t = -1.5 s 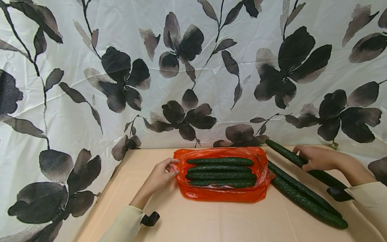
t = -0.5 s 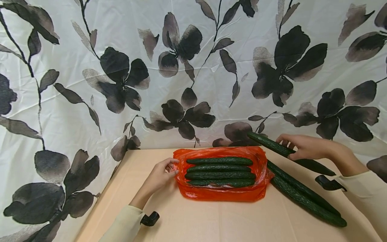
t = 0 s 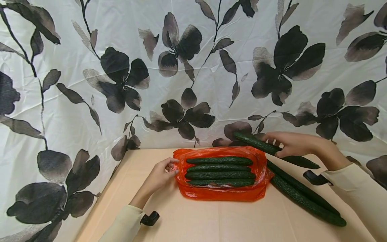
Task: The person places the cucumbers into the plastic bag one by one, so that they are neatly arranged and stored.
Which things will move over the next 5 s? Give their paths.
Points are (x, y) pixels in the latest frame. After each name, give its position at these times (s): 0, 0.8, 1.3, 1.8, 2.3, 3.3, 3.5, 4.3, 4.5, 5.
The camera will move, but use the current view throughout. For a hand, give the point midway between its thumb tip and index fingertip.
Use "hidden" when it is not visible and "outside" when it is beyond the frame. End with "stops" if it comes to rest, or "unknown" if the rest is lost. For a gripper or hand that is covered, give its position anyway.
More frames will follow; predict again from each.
dark green cucumber: (276, 151) (251, 146) (241, 149) (229, 156) (222, 162) (222, 171) stops
right hand: (269, 149) (249, 147) (239, 149) (227, 157) (220, 163) (219, 172) (218, 173) (216, 174) (219, 173) (229, 168)

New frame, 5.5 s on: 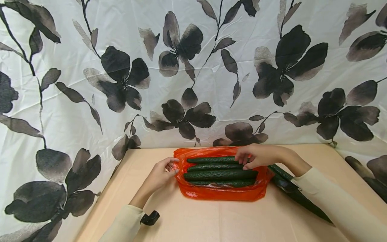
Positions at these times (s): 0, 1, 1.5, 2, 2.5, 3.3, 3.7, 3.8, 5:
right hand: (239, 167) (269, 163) (280, 163) (283, 167) (283, 173) (282, 176) (284, 174) (285, 172) (293, 177)

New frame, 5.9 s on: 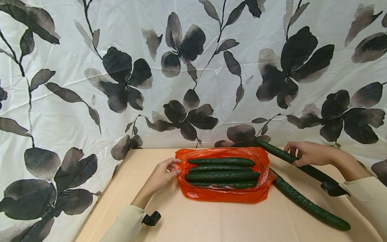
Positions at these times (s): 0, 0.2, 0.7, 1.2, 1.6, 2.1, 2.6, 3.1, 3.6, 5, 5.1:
dark green cucumber: (303, 165) (299, 163) (282, 156) (268, 155) (257, 155) (248, 152) (238, 156) (228, 161) (222, 165) stops
right hand: (288, 160) (284, 158) (274, 155) (261, 155) (251, 155) (243, 154) (233, 156) (225, 162) (218, 165) stops

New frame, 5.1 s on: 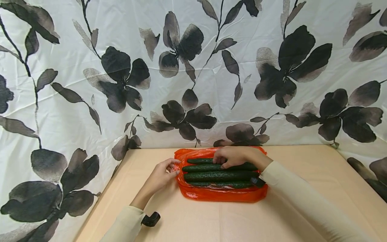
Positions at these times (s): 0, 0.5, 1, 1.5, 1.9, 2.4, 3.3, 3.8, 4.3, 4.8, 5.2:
right hand: (217, 167) (230, 166) (244, 166) (259, 164) (266, 165) (273, 172) (279, 181) (278, 186) (275, 186) (279, 185) (281, 184)

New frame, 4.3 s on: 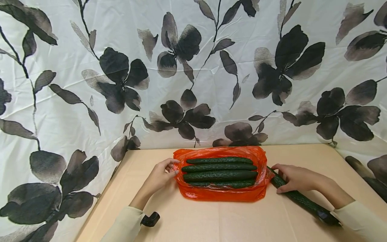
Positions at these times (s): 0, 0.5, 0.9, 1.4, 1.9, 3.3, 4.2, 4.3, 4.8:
dark green cucumber: (304, 201) (302, 196) (305, 193) (306, 192) (308, 194) (310, 174) (283, 155) (278, 154) (262, 153)
right hand: (274, 182) (278, 181) (280, 179) (282, 178) (286, 177) (295, 163) (273, 152) (269, 152) (256, 152)

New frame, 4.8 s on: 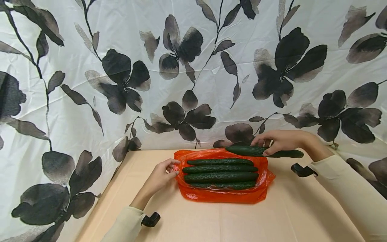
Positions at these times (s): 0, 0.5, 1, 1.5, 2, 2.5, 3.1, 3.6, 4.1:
dark green cucumber: (264, 151) (252, 148) (241, 145) (233, 147) (225, 155) (221, 160) stops
right hand: (257, 151) (246, 149) (235, 146) (225, 147) (216, 154) (212, 159) (212, 159) (214, 160) (216, 162)

